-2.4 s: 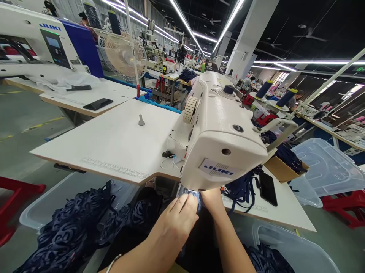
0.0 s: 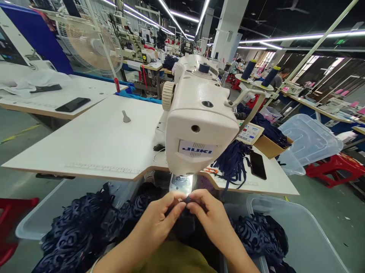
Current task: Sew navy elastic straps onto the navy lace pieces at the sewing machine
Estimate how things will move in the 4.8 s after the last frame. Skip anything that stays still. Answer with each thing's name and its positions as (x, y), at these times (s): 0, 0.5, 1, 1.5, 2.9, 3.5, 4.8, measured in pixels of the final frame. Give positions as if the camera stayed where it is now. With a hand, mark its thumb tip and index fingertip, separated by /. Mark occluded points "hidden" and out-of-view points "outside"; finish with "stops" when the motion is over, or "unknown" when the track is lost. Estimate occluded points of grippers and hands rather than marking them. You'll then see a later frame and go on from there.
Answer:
navy lace bra piece: (184, 224) (177, 232) (178, 228) (179, 231) (182, 230) (184, 230) (188, 199)
navy elastic strap: (187, 200) (181, 205) (183, 207) (184, 209) (197, 205) (204, 217) hidden
left hand: (182, 205)/(186, 202) (179, 206)/(178, 212) (176, 210)/(182, 212) (179, 213)/(185, 218) (186, 213)/(180, 216) (182, 214)/(182, 215) (177, 208)/(188, 198)
right hand: (190, 204)/(188, 198) (184, 211)/(182, 213) (187, 207)/(182, 208) (187, 212)/(183, 216) (190, 210)/(189, 208) (193, 210)/(192, 217) (193, 178)/(195, 182)

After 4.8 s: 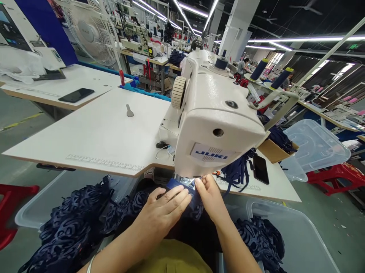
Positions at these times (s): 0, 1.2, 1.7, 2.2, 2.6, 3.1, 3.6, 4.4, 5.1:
navy lace bra piece: (191, 201) (193, 199) (190, 191) (190, 190) (191, 189) (193, 193) (178, 201) (194, 225) (189, 220)
left hand: (180, 211)/(192, 200) (184, 204)/(194, 195) (188, 200)/(191, 187) (188, 200)/(192, 187) (187, 199)/(190, 186) (189, 200)/(193, 186) (173, 211)/(183, 212) (182, 219)/(185, 221) (184, 224)/(186, 221)
right hand: (197, 179)/(199, 184) (197, 177)/(197, 180) (193, 172)/(186, 168) (193, 171)/(186, 166) (195, 171)/(191, 171) (201, 179)/(196, 182) (164, 229)/(163, 223) (201, 197)/(201, 211) (193, 199)/(191, 208)

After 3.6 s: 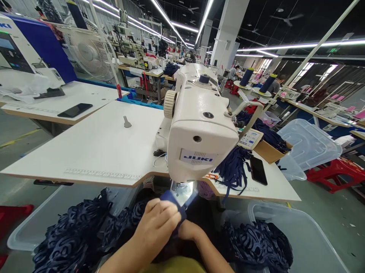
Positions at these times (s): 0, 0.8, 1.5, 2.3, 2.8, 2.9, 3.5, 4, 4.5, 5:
navy lace bra piece: (177, 209) (194, 232) (188, 227) (185, 213) (188, 206) (189, 205) (189, 203) (187, 203) (189, 202) (188, 208)
left hand: (170, 217)/(181, 217) (182, 226)/(184, 229) (183, 231)/(186, 228) (175, 211)/(190, 203) (176, 202)/(186, 192) (175, 201)/(186, 191) (174, 202)/(185, 189) (172, 198)/(182, 189) (190, 207)/(187, 190) (176, 208)/(189, 195)
right hand: (164, 239)/(164, 233) (199, 202)/(200, 217) (192, 205)/(190, 214) (193, 198)/(186, 190) (193, 181)/(195, 182) (194, 181)/(197, 183) (195, 182)/(194, 182) (192, 181)/(191, 183) (195, 181)/(197, 183) (192, 183)/(193, 183)

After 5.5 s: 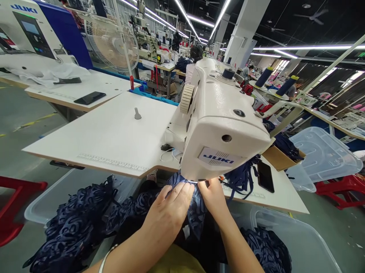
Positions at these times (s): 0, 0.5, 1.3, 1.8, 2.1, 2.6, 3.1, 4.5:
navy lace bra piece: (195, 206) (195, 206) (196, 203) (207, 234) (193, 226) (195, 214) (181, 210) (183, 208)
navy elastic strap: hidden hidden hidden hidden (231, 168) (230, 178) (218, 179) (219, 181)
left hand: (183, 201)/(194, 189) (185, 201)/(194, 188) (187, 205)/(196, 189) (204, 222)/(205, 205) (194, 202)/(192, 197) (198, 204)/(194, 192) (185, 203)/(193, 195) (185, 202)/(196, 198)
right hand: (202, 180)/(200, 180) (202, 181)/(200, 180) (195, 188)/(198, 197) (214, 215)/(210, 215) (227, 169)/(226, 172) (228, 169)/(227, 173) (207, 182)/(209, 182) (197, 184)/(197, 179)

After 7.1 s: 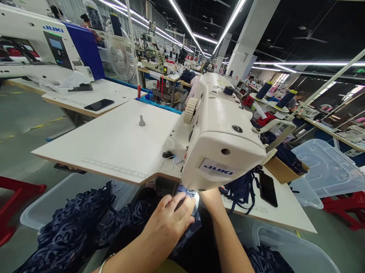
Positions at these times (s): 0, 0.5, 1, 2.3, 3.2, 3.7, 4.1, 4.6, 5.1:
navy lace bra piece: (191, 216) (194, 215) (193, 219) (182, 223) (193, 217) (197, 211) (199, 209) (182, 202) (190, 201)
left hand: (194, 214)/(198, 201) (196, 212)/(198, 198) (193, 211)/(195, 198) (180, 211)/(176, 213) (190, 211)/(198, 200) (192, 211)/(195, 198) (204, 237)/(196, 202) (166, 206)/(176, 195) (176, 215)/(192, 207)
right hand: (195, 179)/(192, 169) (197, 178)/(195, 167) (195, 179)/(195, 170) (193, 201)/(192, 201) (202, 192)/(201, 193) (217, 203)/(218, 209) (224, 207)/(229, 218) (210, 201)/(211, 199) (205, 203)/(201, 193)

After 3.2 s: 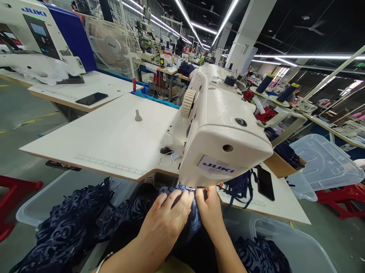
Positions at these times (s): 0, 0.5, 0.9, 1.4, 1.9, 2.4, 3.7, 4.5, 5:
navy lace bra piece: (191, 214) (195, 208) (197, 205) (180, 199) (188, 197) (187, 196) (185, 193) (187, 195) (185, 226)
left hand: (188, 208)/(196, 197) (190, 209)/(193, 195) (202, 234)/(194, 199) (163, 204)/(173, 192) (174, 213)/(190, 204) (175, 211)/(189, 200) (177, 210)/(189, 197) (176, 211)/(188, 198) (181, 241)/(192, 217)
right hand: (200, 188)/(199, 190) (216, 199)/(216, 204) (222, 203)/(227, 213) (208, 198)/(209, 196) (203, 200)/(200, 190) (200, 191)/(194, 196) (198, 189)/(194, 195) (201, 189)/(199, 186) (191, 220)/(197, 231)

